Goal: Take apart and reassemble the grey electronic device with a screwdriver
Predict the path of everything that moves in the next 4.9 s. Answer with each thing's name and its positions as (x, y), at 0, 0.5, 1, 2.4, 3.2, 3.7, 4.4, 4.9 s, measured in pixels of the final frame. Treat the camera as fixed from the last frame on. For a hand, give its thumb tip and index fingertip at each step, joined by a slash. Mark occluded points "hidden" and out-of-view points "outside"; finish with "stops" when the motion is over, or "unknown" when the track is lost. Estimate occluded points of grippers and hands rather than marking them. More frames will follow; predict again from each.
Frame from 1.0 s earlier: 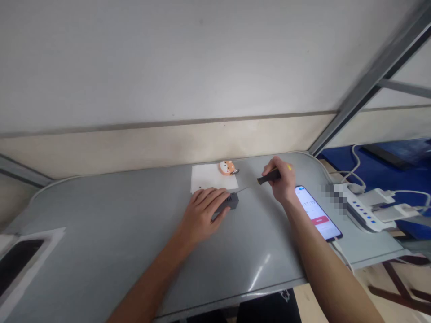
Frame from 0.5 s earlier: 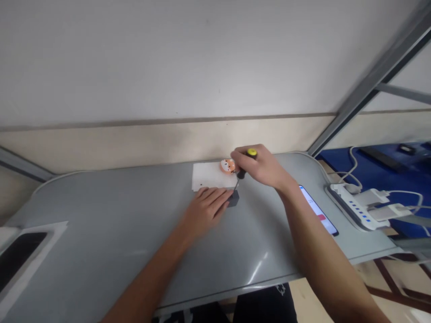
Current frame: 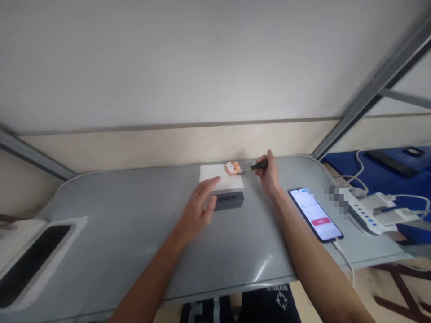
black and yellow screwdriver: (257, 166) (229, 177) (230, 178) (231, 179) (232, 180) (235, 177) (247, 178) (241, 181)
left hand: (214, 195)/(220, 179) (205, 188)/(208, 182) (209, 187)/(209, 189) (208, 190)/(209, 190) (208, 192)/(213, 191) (209, 189)/(212, 190) (208, 192)/(213, 187) (214, 196)/(217, 199)
right hand: (270, 149)/(259, 164) (236, 164)/(230, 175) (238, 164)/(231, 176) (241, 163)/(233, 176) (241, 163)/(234, 176) (247, 160)/(236, 174) (261, 155)/(250, 174) (251, 160)/(243, 178)

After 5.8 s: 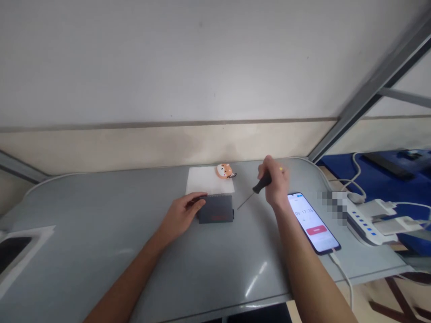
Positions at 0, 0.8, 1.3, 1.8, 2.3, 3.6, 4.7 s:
black and yellow screwdriver: (261, 185) (238, 220) (229, 225) (243, 219) (223, 226) (242, 198) (232, 202)
grey device cover with red lettering: (216, 209) (217, 210) (216, 209) (217, 210) (216, 209) (216, 209) (197, 225)
left hand: (205, 200)/(207, 196) (204, 200)/(208, 199) (201, 199)/(206, 201) (212, 221)/(220, 208) (201, 204)/(207, 204) (200, 187)/(201, 188) (195, 202)/(205, 206)
right hand: (267, 155)/(261, 179) (234, 209)/(236, 228) (231, 213)/(233, 232) (243, 204)/(249, 225) (225, 214)/(225, 231) (256, 180)/(245, 196) (241, 186)/(235, 202)

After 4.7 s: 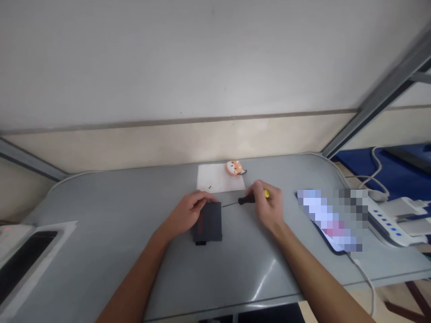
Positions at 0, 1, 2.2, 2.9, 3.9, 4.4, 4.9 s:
black and yellow screwdriver: (245, 199) (246, 215) (252, 210) (251, 194) (266, 214) (260, 215) (264, 208)
grey device cover with red lettering: (209, 222) (209, 223) (211, 224) (216, 228) (236, 222) (229, 218) (228, 215)
left hand: (206, 199)/(216, 203) (215, 204)/(218, 204) (213, 204)/(220, 203) (212, 192)/(212, 196) (232, 237)/(228, 214) (224, 235)/(219, 216) (221, 233)/(218, 213)
right hand: (254, 183)/(248, 199) (247, 190)/(246, 214) (256, 185)/(253, 207) (268, 177)/(256, 191) (259, 188)/(266, 213) (261, 190)/(263, 216) (270, 185)/(267, 206)

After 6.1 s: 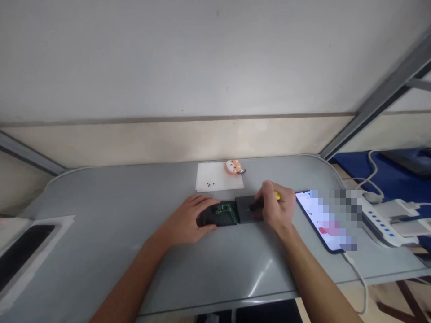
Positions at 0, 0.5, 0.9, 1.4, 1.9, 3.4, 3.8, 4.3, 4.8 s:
black and yellow screwdriver: (258, 204) (263, 203) (279, 192) (277, 195) (242, 210) (258, 184) (250, 190) (292, 180) (251, 194)
grey device cover with red lettering: (250, 209) (254, 208) (263, 196) (250, 201) (250, 201) (250, 201) (250, 201) (250, 201) (242, 203)
dark grey device base tray: (215, 216) (222, 215) (234, 211) (220, 213) (220, 213) (218, 212) (209, 206) stops
green circuit board: (225, 212) (230, 211) (243, 208) (231, 252) (227, 251) (227, 251) (227, 251) (228, 254) (226, 230)
left hand: (215, 225)/(221, 205) (233, 217)/(233, 202) (248, 220)/(243, 206) (225, 261)/(231, 235) (212, 242)/(213, 224) (212, 203)/(215, 204) (199, 195)/(202, 199) (223, 255)/(231, 237) (206, 200)/(211, 193)
right hand: (264, 184)/(258, 202) (268, 183)/(264, 202) (287, 171)/(278, 188) (292, 172)/(280, 187) (247, 190)/(241, 210) (275, 168)/(260, 181) (266, 173)/(254, 186) (328, 166)/(301, 181) (239, 194)/(241, 192)

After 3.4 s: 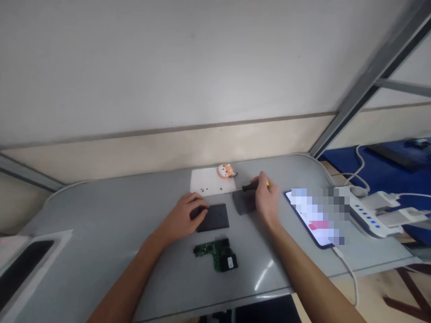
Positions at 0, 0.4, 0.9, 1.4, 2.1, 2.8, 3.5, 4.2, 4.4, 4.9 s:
black and yellow screwdriver: (249, 187) (241, 193) (276, 182) (243, 197) (239, 198) (238, 232) (221, 210) (222, 212) (248, 187) (239, 183)
grey device cover with red lettering: (244, 202) (244, 202) (244, 202) (235, 206) (226, 208) (219, 203) stops
dark grey device base tray: (212, 217) (204, 211) (200, 211) (202, 211) (204, 210) (204, 210) (201, 213) (201, 215) (202, 215) (208, 214)
green circuit board: (220, 253) (220, 253) (222, 257) (220, 234) (220, 234) (216, 233) (206, 205) (207, 208) (210, 210) (213, 210)
left hand: (206, 209)/(209, 209) (193, 202)/(196, 205) (217, 258)/(224, 241) (199, 206)/(204, 198) (192, 205)/(196, 204) (185, 202)/(186, 207) (188, 208)/(194, 206) (188, 209)/(193, 207) (191, 202)/(193, 196) (213, 219)/(216, 201)
right hand: (262, 171)/(251, 184) (254, 176)/(245, 189) (304, 167)/(284, 182) (232, 198)/(233, 196) (227, 197)/(230, 198) (222, 239)/(220, 227) (211, 216)/(208, 209) (212, 221)/(209, 211) (239, 180)/(231, 179) (247, 169)/(240, 180)

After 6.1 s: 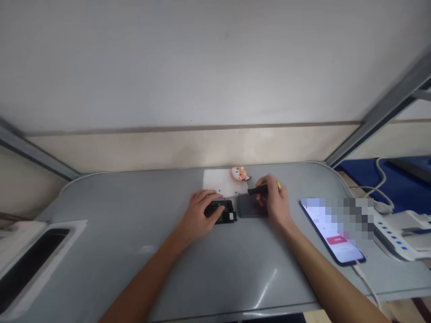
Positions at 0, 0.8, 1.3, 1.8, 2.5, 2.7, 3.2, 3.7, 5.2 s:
black and yellow screwdriver: (255, 190) (249, 200) (247, 199) (238, 192) (239, 190) (242, 189) (246, 189) (248, 187) (243, 190)
left hand: (221, 206)/(223, 199) (226, 211)/(229, 212) (229, 222)/(231, 203) (229, 222)/(232, 203) (229, 222)/(231, 203) (229, 223)/(232, 204) (229, 217)/(230, 204) (223, 208)/(226, 210) (229, 220)/(231, 201)
right hand: (266, 174)/(256, 186) (251, 196)/(252, 195) (245, 192)/(247, 196) (231, 183)/(236, 189) (234, 180)/(238, 186) (239, 178)/(242, 185) (250, 171)/(250, 182) (255, 170)/(253, 182) (241, 178)/(244, 187)

